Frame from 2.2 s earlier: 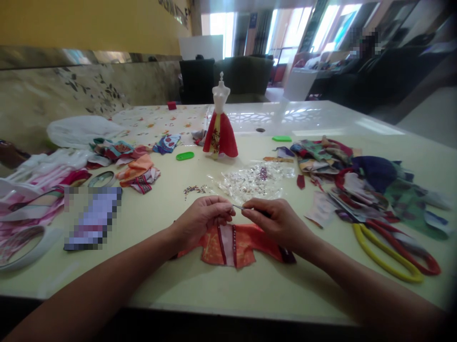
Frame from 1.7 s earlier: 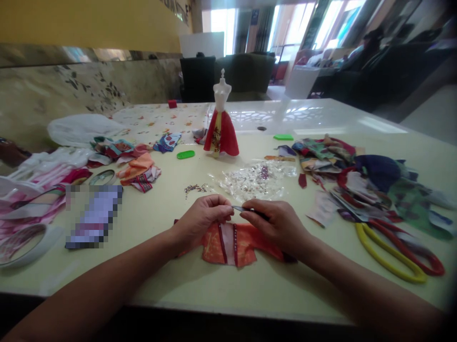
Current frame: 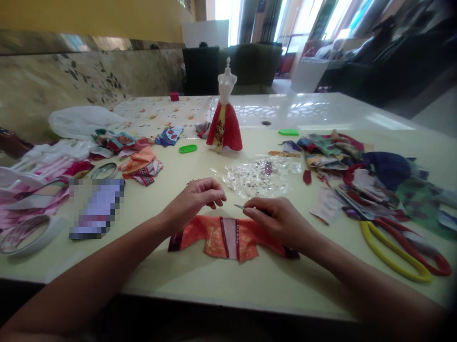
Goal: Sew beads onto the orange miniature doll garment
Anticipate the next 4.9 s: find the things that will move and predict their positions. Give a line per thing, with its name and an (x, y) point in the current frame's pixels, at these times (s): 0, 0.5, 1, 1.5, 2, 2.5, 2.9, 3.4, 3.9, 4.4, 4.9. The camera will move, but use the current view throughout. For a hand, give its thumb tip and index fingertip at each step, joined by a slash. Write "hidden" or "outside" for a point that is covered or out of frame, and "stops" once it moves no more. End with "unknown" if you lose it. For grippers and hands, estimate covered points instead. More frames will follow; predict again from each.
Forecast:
small metal tweezers: (242, 207) (233, 225) (231, 227) (229, 228) (229, 229) (230, 229) (232, 238) (231, 238) (231, 240) (231, 241) (231, 249)
left hand: (225, 197)/(224, 201) (200, 216)/(207, 215) (198, 223)/(215, 225) (201, 225)/(206, 230) (209, 229)/(212, 235) (213, 230)/(214, 238) (210, 226)/(215, 231) (213, 219)/(214, 218) (215, 220)/(215, 222) (216, 224)/(221, 226) (214, 221)/(217, 222)
right hand: (245, 209)/(246, 217) (233, 228)/(244, 229) (232, 230)/(244, 230) (231, 230)/(243, 231) (233, 231)/(243, 231) (235, 230)/(244, 231) (244, 236)/(246, 236) (245, 237)/(245, 238) (243, 238)/(241, 233) (239, 242)/(245, 238) (238, 253)/(244, 249)

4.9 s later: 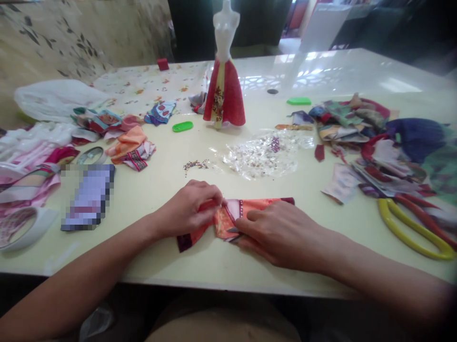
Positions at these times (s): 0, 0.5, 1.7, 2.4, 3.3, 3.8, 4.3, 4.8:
small metal tweezers: (235, 234) (239, 237) (238, 207) (236, 208) stops
left hand: (215, 207)/(219, 207) (208, 213)/(217, 217) (227, 209)/(225, 212) (227, 211)/(223, 213) (208, 201)/(216, 205) (201, 206)/(212, 206) (204, 208)/(214, 210) (216, 213)/(217, 219)
right hand: (243, 238)/(249, 233) (245, 245)/(257, 240) (241, 215)/(250, 214) (240, 215)/(250, 219) (242, 209)/(255, 212) (251, 207)/(253, 212) stops

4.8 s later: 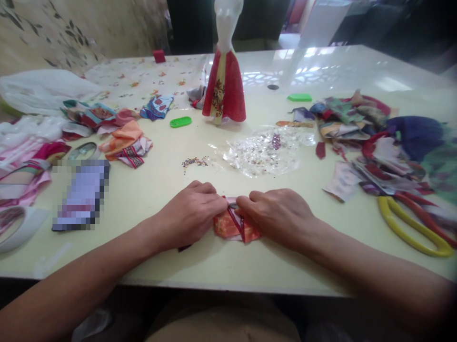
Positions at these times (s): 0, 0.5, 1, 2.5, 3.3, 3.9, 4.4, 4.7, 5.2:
small metal tweezers: (235, 208) (233, 223) (233, 225) (247, 201) (242, 206) (241, 205) (241, 206) (241, 210) (237, 210)
left hand: (217, 212)/(218, 218) (217, 209)/(220, 216) (204, 213)/(212, 221) (224, 201)/(223, 201) (227, 206)/(228, 207) (227, 206)/(228, 207) (229, 208)/(227, 209) (227, 211)/(226, 210) (226, 212)/(226, 211)
right hand: (249, 206)/(251, 211) (251, 220)/(254, 225) (249, 223)/(252, 226) (251, 208)/(261, 210) (246, 213)/(255, 212) (246, 213)/(255, 212) (246, 215)/(255, 216) (242, 214)/(251, 223) (240, 212)/(251, 226)

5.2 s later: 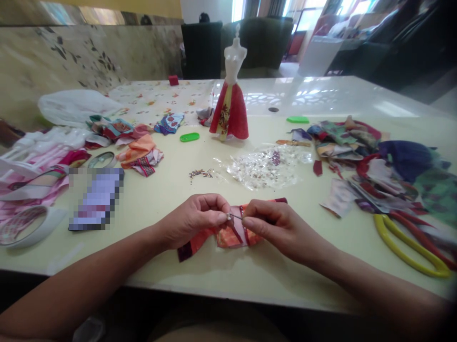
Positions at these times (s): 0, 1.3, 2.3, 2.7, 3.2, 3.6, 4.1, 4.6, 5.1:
small metal tweezers: (239, 218) (238, 214) (239, 218) (237, 221) (237, 220) (238, 220) (237, 238) (246, 234) (246, 214)
left hand: (229, 219)/(229, 218) (231, 211)/(226, 201) (214, 211)/(220, 204) (211, 213)/(220, 210) (213, 216)/(224, 215) (225, 222)/(233, 224) (217, 214)/(225, 215) (216, 223)/(226, 224) (230, 215)/(228, 216)
right hand: (242, 219)/(252, 233) (240, 215)/(249, 227) (243, 221)/(253, 225) (245, 221)/(254, 225) (248, 220)/(254, 226) (247, 220)/(253, 224) (247, 238)/(254, 239) (250, 237)/(261, 237) (248, 220)/(259, 222)

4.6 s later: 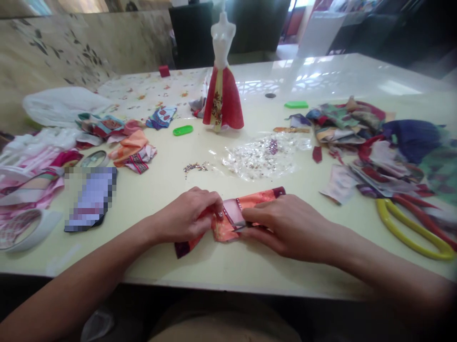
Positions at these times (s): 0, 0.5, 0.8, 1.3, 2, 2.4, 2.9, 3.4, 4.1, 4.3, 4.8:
small metal tweezers: (241, 226) (240, 206) (237, 208) (237, 209) (238, 208) (237, 210) (236, 210) (232, 210) (231, 212) (232, 211) (237, 201)
left hand: (211, 217)/(221, 217) (223, 208)/(222, 210) (227, 213)/(226, 214) (225, 212)/(224, 213) (225, 214)/(224, 214) (226, 215)/(224, 215) (225, 214)/(223, 215) (225, 213)/(222, 212) (221, 215)/(219, 214) stops
right hand: (245, 229)/(258, 229) (242, 213)/(254, 214) (241, 216)/(249, 213) (241, 217)/(247, 213) (242, 216)/(246, 214) (241, 219)/(244, 214) (240, 218)/(244, 217) (237, 215)/(247, 224) (234, 215)/(249, 228) (234, 213)/(249, 228) (240, 204)/(253, 215)

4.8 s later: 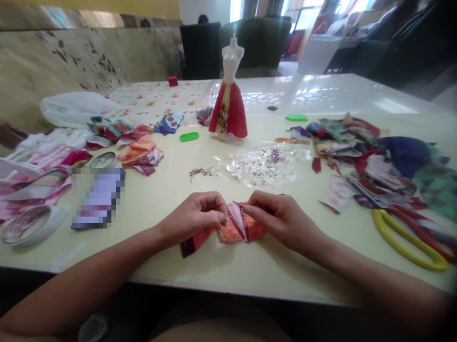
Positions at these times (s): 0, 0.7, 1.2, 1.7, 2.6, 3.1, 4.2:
small metal tweezers: (242, 205) (239, 218) (239, 217) (241, 217) (239, 219) (246, 220) (249, 212)
left hand: (226, 219)/(225, 218) (216, 221)/(222, 224) (217, 223)/(220, 226) (218, 223)/(222, 226) (223, 227)/(231, 229) (224, 234)/(228, 236) (227, 213)/(227, 216)
right hand: (245, 208)/(257, 219) (258, 218)/(257, 223) (258, 218)/(256, 222) (265, 217)/(260, 222) (260, 219)/(255, 222) (262, 221)/(263, 226) (252, 219)/(264, 219)

